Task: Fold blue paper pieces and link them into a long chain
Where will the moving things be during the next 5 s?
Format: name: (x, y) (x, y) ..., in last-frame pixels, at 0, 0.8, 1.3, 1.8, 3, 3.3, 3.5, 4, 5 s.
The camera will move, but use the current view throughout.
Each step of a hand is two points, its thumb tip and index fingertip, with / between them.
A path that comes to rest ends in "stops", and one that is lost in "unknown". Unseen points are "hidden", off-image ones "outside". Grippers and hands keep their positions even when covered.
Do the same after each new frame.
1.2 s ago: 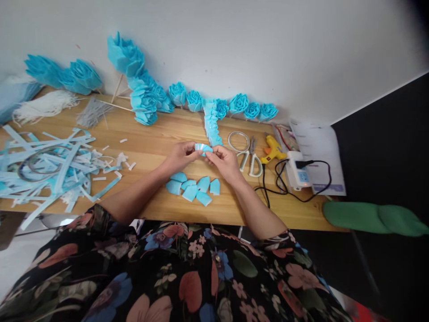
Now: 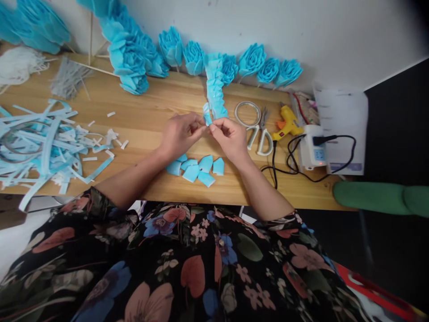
left hand: (204, 128)/(202, 127) (203, 131)/(203, 130) (203, 129)/(202, 132) (202, 125)/(199, 130) (207, 125)/(199, 131) (207, 124)/(199, 131) (204, 121)/(196, 129) (200, 119)/(193, 126) (205, 131)/(205, 130)

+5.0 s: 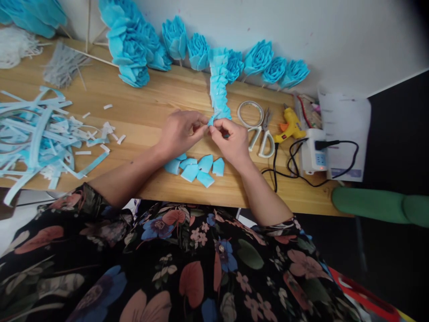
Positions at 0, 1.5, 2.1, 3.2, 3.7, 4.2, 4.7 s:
left hand: (206, 129)/(206, 128) (206, 122)/(200, 125) (205, 126)/(199, 128) (206, 127)/(206, 124) (205, 128)/(207, 128) (204, 125)/(203, 127) (201, 108)/(199, 111)

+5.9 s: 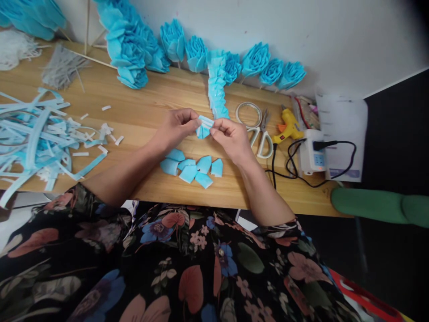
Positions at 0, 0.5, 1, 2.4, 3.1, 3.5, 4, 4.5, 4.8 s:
left hand: (204, 120)/(196, 127) (203, 115)/(196, 124) (202, 115)/(196, 122) (207, 130)/(204, 131) (205, 131)/(203, 132) (206, 130)/(203, 134) (203, 129)/(202, 134) (205, 127)/(203, 133) (200, 119)/(197, 125)

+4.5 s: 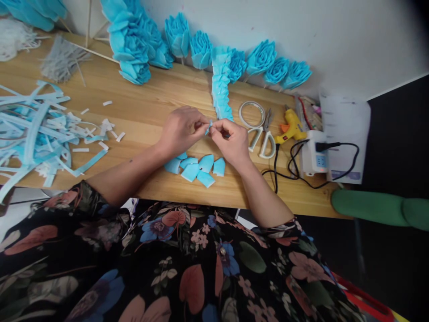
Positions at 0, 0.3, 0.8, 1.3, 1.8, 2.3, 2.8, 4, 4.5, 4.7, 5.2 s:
small blue paper petal with white strips: (208, 127) (207, 125) (207, 121) (203, 122) (209, 117) (216, 113) (215, 121) (216, 117) (215, 116) (215, 115) (209, 116)
left hand: (208, 125)/(206, 131) (204, 117)/(200, 123) (133, 60)/(134, 71) (170, 105)/(169, 90) (212, 116)/(203, 120) (209, 114)/(205, 118) (214, 124)/(211, 124) (209, 121)/(209, 125) (209, 124)/(207, 127) (207, 119)/(206, 122) (205, 113)/(203, 118)
right hand: (210, 129)/(210, 134) (212, 127)/(212, 133) (215, 121)/(214, 128) (211, 124)/(210, 129) (214, 122)/(212, 129) (217, 120)/(216, 128) (216, 122)/(215, 130) (216, 123)/(215, 131) (215, 125)/(214, 131) (216, 124)/(215, 132) (217, 122)/(214, 127)

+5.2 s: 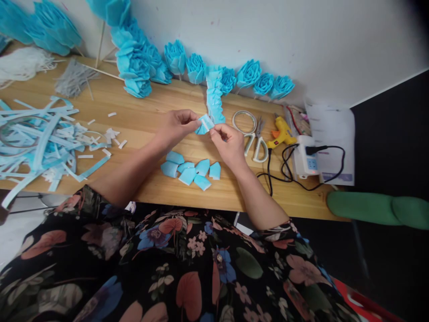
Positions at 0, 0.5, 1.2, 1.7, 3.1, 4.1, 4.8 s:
left hand: (201, 122)/(199, 126) (205, 127)/(204, 129) (209, 131)/(204, 135) (208, 130)/(204, 134) (209, 126)/(205, 126) (207, 131)/(205, 131) (207, 133)/(205, 133)
right hand: (212, 129)/(210, 134) (211, 130)/(209, 136) (210, 132)/(211, 139) (215, 125)/(212, 123) (213, 130)/(212, 136) (212, 132)/(210, 137) (211, 133)/(210, 140)

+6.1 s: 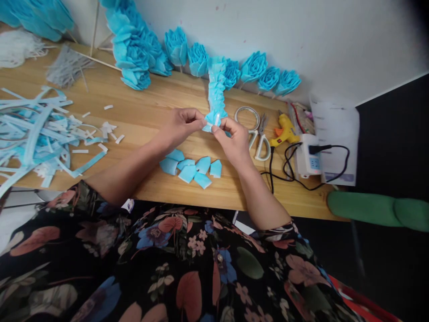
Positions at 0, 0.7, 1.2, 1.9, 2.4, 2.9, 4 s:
right hand: (212, 126)/(219, 136) (213, 125)/(209, 128) stops

